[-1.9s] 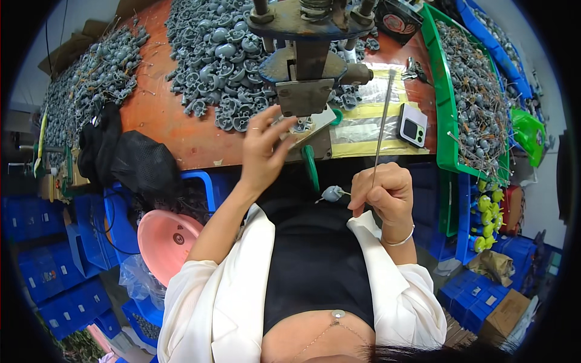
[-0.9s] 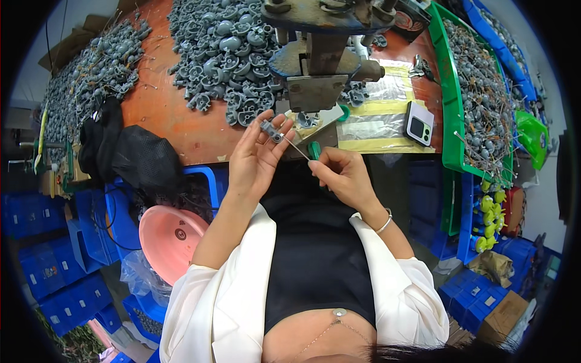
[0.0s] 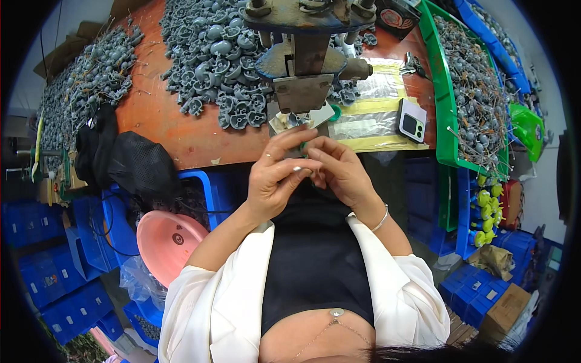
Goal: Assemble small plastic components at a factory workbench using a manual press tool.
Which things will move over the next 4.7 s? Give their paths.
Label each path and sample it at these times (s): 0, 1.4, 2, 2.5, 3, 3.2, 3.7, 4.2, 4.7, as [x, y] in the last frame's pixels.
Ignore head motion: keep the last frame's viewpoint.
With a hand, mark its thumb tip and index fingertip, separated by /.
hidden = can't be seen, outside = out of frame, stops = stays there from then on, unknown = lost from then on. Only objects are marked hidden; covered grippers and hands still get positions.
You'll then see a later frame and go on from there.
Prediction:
press lever with red knob: hidden hidden [384, 16] [326, 11] stops
wire with gray ball: [310, 165] [306, 137] [323, 161] [310, 144] hidden hidden hidden hidden hidden
wire with gray ball: hidden hidden hidden hidden hidden hidden [475, 93] [519, 87] [406, 186]
gray plastic half shell: [300, 117] [300, 117] [299, 123] [295, 129] hidden hidden hidden hidden hidden
gray plastic half shell: [300, 151] [298, 119] [299, 119] [295, 120] hidden hidden hidden hidden hidden
gray plastic half shell: hidden hidden hidden hidden hidden hidden [203, 113] [199, 114] [276, 121]
left hand: [306, 167]/[317, 161] [292, 130]/[294, 120] [292, 129]/[293, 122] [287, 153]/[285, 156] [73, 100]/[79, 88] [154, 92]/[151, 85] [208, 116]/[202, 105] [201, 113]/[196, 100] [282, 131]/[274, 109]
right hand: [317, 148]/[309, 152] [322, 125]/[324, 108] [402, 28]/[400, 1] [434, 95]/[438, 81] [423, 112]/[421, 107] [462, 103]/[464, 100] [481, 81]/[477, 82] [537, 94]/[534, 86] [509, 168]/[495, 178]

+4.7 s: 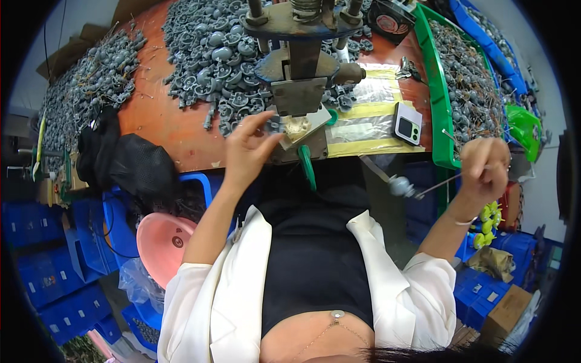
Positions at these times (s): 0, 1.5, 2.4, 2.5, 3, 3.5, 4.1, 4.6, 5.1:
press lever with red knob: [322, 18] [322, 18] [322, 18] [322, 18] [322, 18] [322, 18] [352, 84] [379, 190] [338, 24]
wire with gray ball: [400, 187] [296, 151] [325, 178] [323, 169] [304, 158] [296, 142] [319, 150] [319, 150] [316, 171]
gray plastic half shell: [274, 125] [296, 125] [296, 125] [296, 125] [296, 125] [296, 125] [299, 127] [299, 129] [306, 205]
gray plastic half shell: hidden [277, 140] [306, 155] [303, 151] [295, 152] [287, 129] [297, 123] [297, 125] [298, 194]
left hand: [280, 136]/[272, 114] [265, 144]/[271, 139] [257, 149]/[269, 139] [244, 142]/[260, 133] [295, 160]/[293, 144] [286, 137]/[280, 130] [287, 135]/[290, 126] [288, 134]/[288, 125] [278, 180]/[285, 192]
right hand: [503, 166]/[489, 177] [304, 156]/[315, 165] [315, 147]/[313, 150] [311, 144]/[311, 146] [303, 146]/[304, 141] [300, 135]/[306, 134] [359, 66]/[356, 62] [360, 158]/[365, 148] [406, 91]/[404, 83]

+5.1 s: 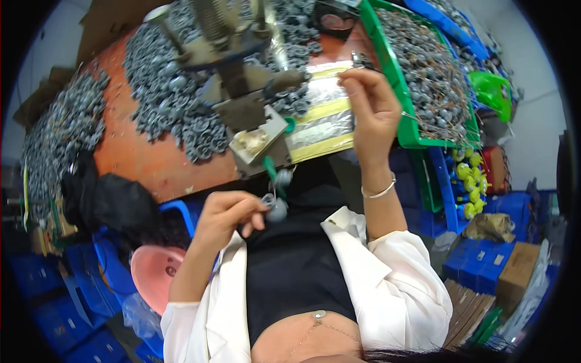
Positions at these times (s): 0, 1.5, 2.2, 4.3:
wire with gray ball: hidden [453, 34] [314, 171] [274, 175]
gray plastic half shell: hidden [177, 135] [239, 145] [257, 136]
left hand: [248, 192]/[257, 203] [182, 137]/[174, 125] [250, 153]/[247, 140] [272, 185]/[273, 168]
right hand: [353, 84]/[350, 77] [471, 44]/[466, 38] [356, 170]/[343, 167] [276, 165]/[278, 173]

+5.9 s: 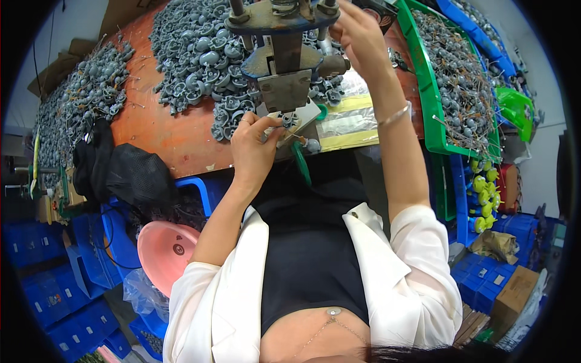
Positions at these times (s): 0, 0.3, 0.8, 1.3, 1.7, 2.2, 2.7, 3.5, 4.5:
press lever with red knob: hidden [389, 157] [362, 173] [324, 9] stops
wire with gray ball: [312, 145] [309, 147] [309, 146] [311, 167] hidden hidden hidden hidden hidden
wire with gray ball: hidden hidden hidden hidden hidden hidden [501, 74] [317, 173] [324, 176]
gray plastic half shell: [290, 122] [286, 124] [287, 124] [298, 200] hidden hidden hidden hidden hidden
gray plastic half shell: [288, 118] [284, 122] [285, 122] [292, 189] hidden hidden hidden hidden hidden
gray plastic half shell: hidden hidden hidden hidden hidden [218, 125] [203, 130] [197, 137] [284, 121]
left hand: [280, 131]/[277, 122] [280, 131]/[276, 122] [280, 131]/[276, 123] [271, 178]/[279, 189] [99, 106]/[102, 92] [220, 124]/[218, 109] [205, 131]/[199, 120] [204, 140]/[198, 129] [221, 129]/[222, 118]
right hand: [334, 24]/[327, 20] [348, 145]/[365, 99] [328, 142]/[346, 148] [354, 88]/[359, 75] [419, 87]/[417, 84] [427, 56]/[427, 61] [518, 75]/[512, 69] [338, 168]/[328, 175] [336, 176]/[334, 181]

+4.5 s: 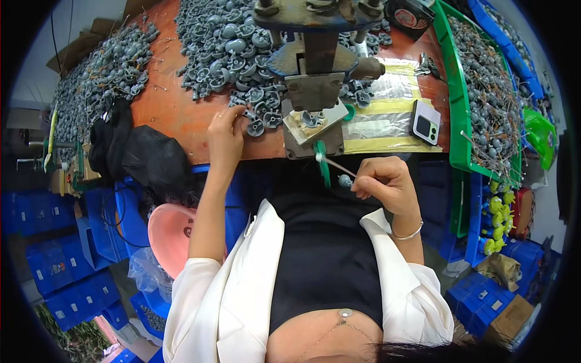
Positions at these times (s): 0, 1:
wire with gray ball: [345, 181] [309, 157]
gray plastic half shell: [248, 114] [286, 134]
left hand: [245, 118]/[247, 106] [278, 126]/[291, 111]
right hand: [357, 182]/[355, 186] [320, 167]/[328, 184]

